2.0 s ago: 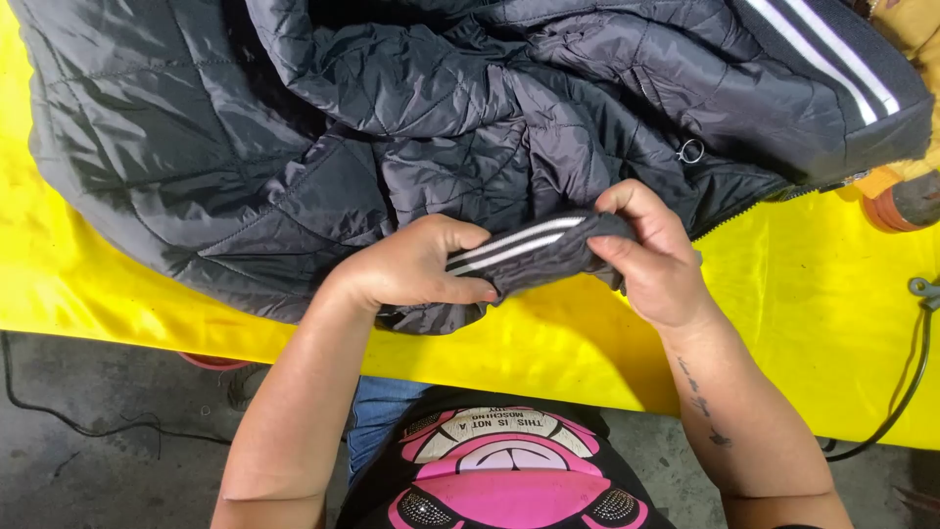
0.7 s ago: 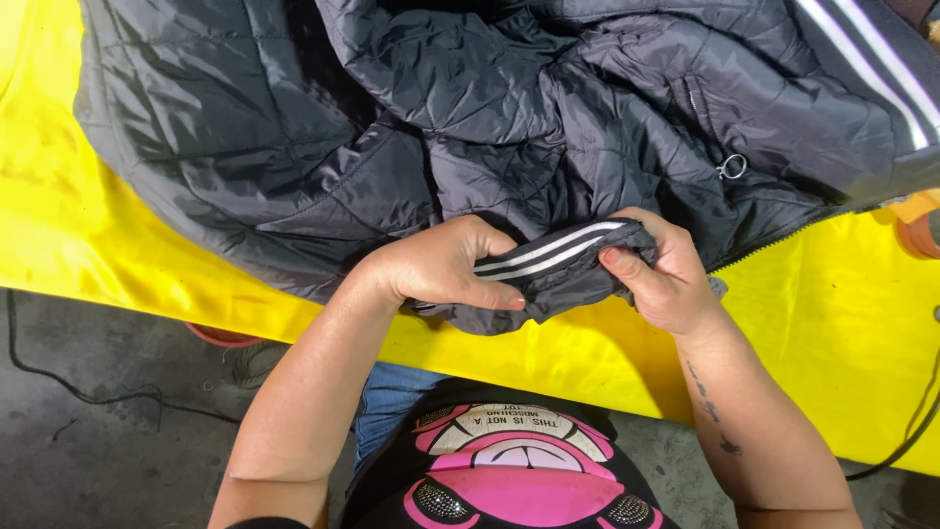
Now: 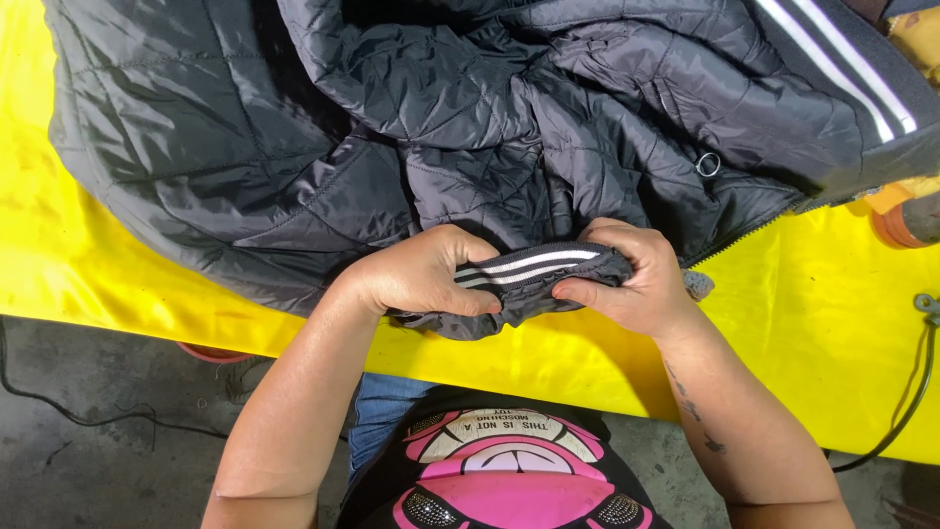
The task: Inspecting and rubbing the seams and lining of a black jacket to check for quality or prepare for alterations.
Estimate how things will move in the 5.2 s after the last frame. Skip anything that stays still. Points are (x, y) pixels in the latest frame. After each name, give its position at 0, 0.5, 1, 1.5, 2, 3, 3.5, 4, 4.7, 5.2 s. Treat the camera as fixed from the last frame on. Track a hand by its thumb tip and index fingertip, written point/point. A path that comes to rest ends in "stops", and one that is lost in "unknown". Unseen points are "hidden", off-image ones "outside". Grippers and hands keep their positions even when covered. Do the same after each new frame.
black quilted jacket with white-striped trim: (470, 147) (471, 146) (475, 147) (480, 146) (488, 142) (487, 147) (467, 146) (468, 144) (468, 148) (470, 151)
small metal thread snips: hidden hidden hidden hidden hidden hidden hidden hidden (603, 232) (586, 210)
left hand: (499, 312)/(523, 286) (496, 309)/(521, 285) (508, 301)/(525, 271) (588, 275)/(585, 242) (570, 270)/(573, 255) (557, 251)/(564, 241) (555, 251)/(559, 237) (544, 240)/(547, 234) (548, 248)/(548, 234) (558, 277)/(550, 259)
right hand: (551, 289)/(577, 274) (554, 281)/(573, 271) (555, 266)/(561, 273) (578, 260)/(592, 250) (582, 260)/(581, 255) unknown

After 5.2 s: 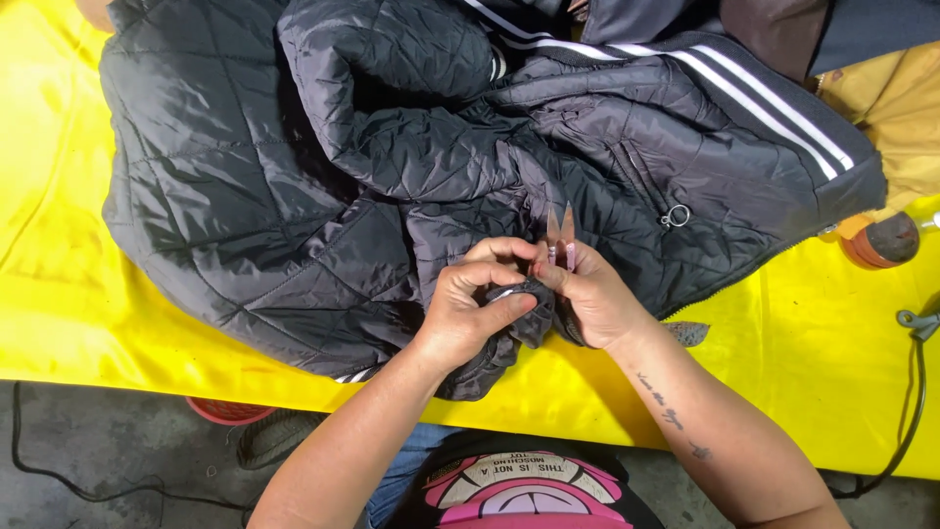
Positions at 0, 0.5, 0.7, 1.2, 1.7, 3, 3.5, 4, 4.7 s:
small metal thread snips: (561, 242) (596, 241) (596, 269) (582, 280) (579, 279) (578, 261) (553, 273) stops
left hand: (538, 300)/(530, 285) (534, 290)/(524, 277) (537, 280)/(528, 264) (538, 286)/(538, 275) (524, 279)/(527, 266) (520, 273)/(518, 262) (521, 271)/(518, 261) (527, 274)/(522, 266) (531, 275)/(526, 268)
right hand: (529, 264)/(530, 253) (549, 271)/(558, 255) (552, 265)/(550, 262) (547, 260)/(542, 263) (538, 264)/(537, 259) (558, 271)/(555, 227) (545, 279)/(536, 243) (546, 277)/(539, 249) (545, 279)/(538, 253)

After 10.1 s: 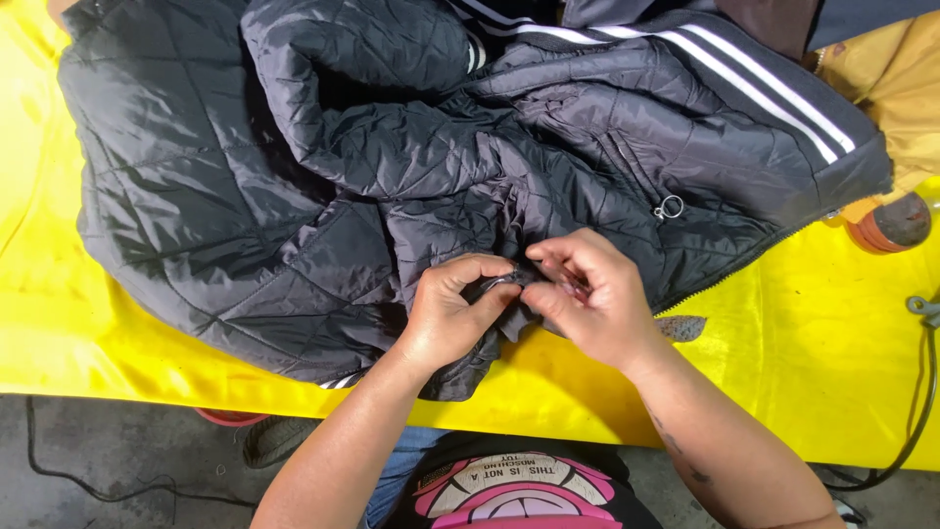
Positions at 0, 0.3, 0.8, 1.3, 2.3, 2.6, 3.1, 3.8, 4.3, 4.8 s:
small metal thread snips: (570, 281) (595, 276) (588, 281) (577, 287) (593, 275) (591, 272) (572, 285) (571, 297) (570, 284) (650, 257)
left hand: (510, 286)/(512, 273) (518, 291)/(521, 280) (508, 292)/(518, 276) (498, 290)/(513, 275) (522, 301)/(521, 288) (519, 306)/(519, 295) (512, 318)/(504, 301) (519, 296)/(517, 284) (511, 294)/(525, 278) (482, 290)/(500, 284)
right hand: (524, 288)/(533, 254) (541, 268)/(538, 264) (537, 274)/(537, 270) (520, 304)/(527, 267) (539, 281)/(534, 276) (535, 277)/(532, 272) (523, 287)/(525, 282) (526, 281)/(525, 281) (522, 289)/(527, 270) (606, 227)/(606, 229)

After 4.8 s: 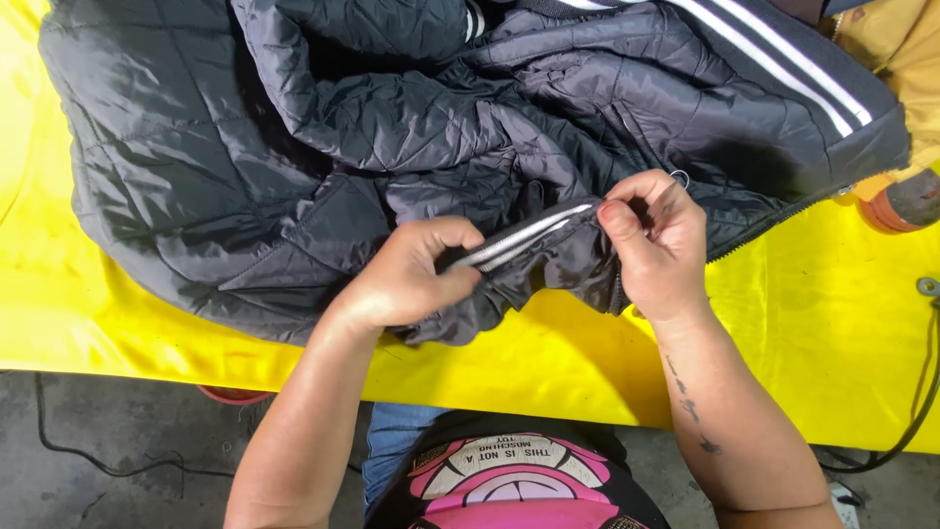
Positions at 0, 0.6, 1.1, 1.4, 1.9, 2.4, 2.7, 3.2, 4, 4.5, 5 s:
small metal thread snips: (651, 231) (646, 228) (707, 171) (712, 163) (715, 166) (733, 177) (540, 307) (547, 267) (547, 287) (496, 292) (477, 292)
left hand: (479, 266)/(497, 260) (499, 223)/(519, 216) (445, 213)/(445, 210) (429, 194)/(441, 192) (353, 277)/(359, 277) (438, 258)/(441, 268) (441, 257)/(446, 258) (446, 275)/(438, 255) (448, 278)/(443, 258) (442, 270)/(445, 271) (441, 280)/(443, 284)
right hand: (606, 200)/(606, 203) (602, 205)/(610, 204) (658, 155)/(662, 171) (663, 145)/(669, 164) (668, 146)/(672, 162) (682, 150)/(701, 138) (489, 270)/(496, 259) (493, 253)/(496, 236) (540, 277)/(497, 261) (479, 306)/(464, 282) (471, 306)/(478, 294)

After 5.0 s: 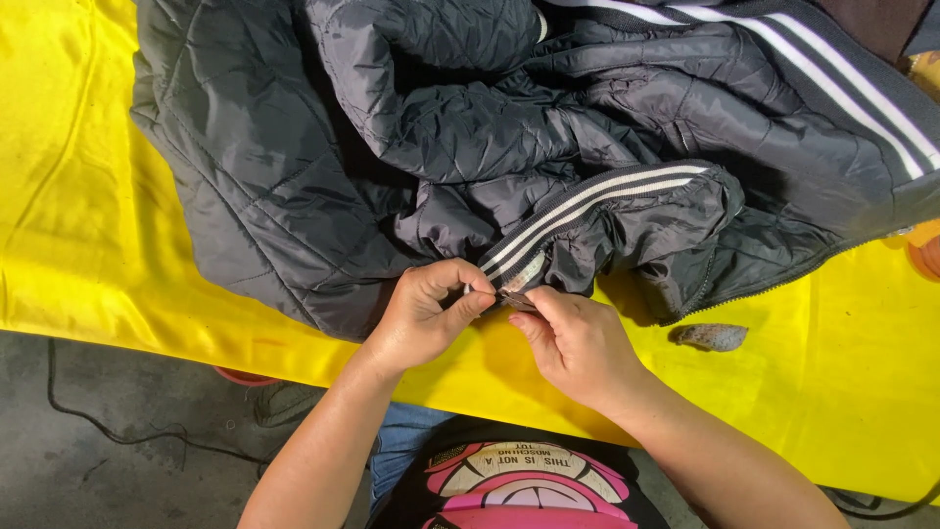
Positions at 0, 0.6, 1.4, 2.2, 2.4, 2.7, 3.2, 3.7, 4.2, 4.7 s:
small metal thread snips: (521, 303) (522, 301) (550, 294) (522, 304) (523, 302) (521, 303) (521, 305) (572, 316) (576, 315) (587, 310)
left hand: (491, 288)/(493, 293) (502, 306)/(507, 304) (466, 266)/(475, 271) (504, 308)/(492, 254) (503, 309)/(491, 245) (503, 308)/(493, 245) (501, 309)/(494, 252) (492, 293)/(492, 249) (467, 280)/(479, 281) (504, 299)/(495, 297)
right hand: (515, 317)/(522, 305) (517, 313)/(527, 307) (531, 303)/(525, 302) (513, 321)/(522, 307) (514, 318)/(523, 305) (511, 318)/(520, 308) (514, 318)/(522, 313) (529, 315)/(536, 296) (520, 312)/(540, 282) (534, 293)/(540, 280)

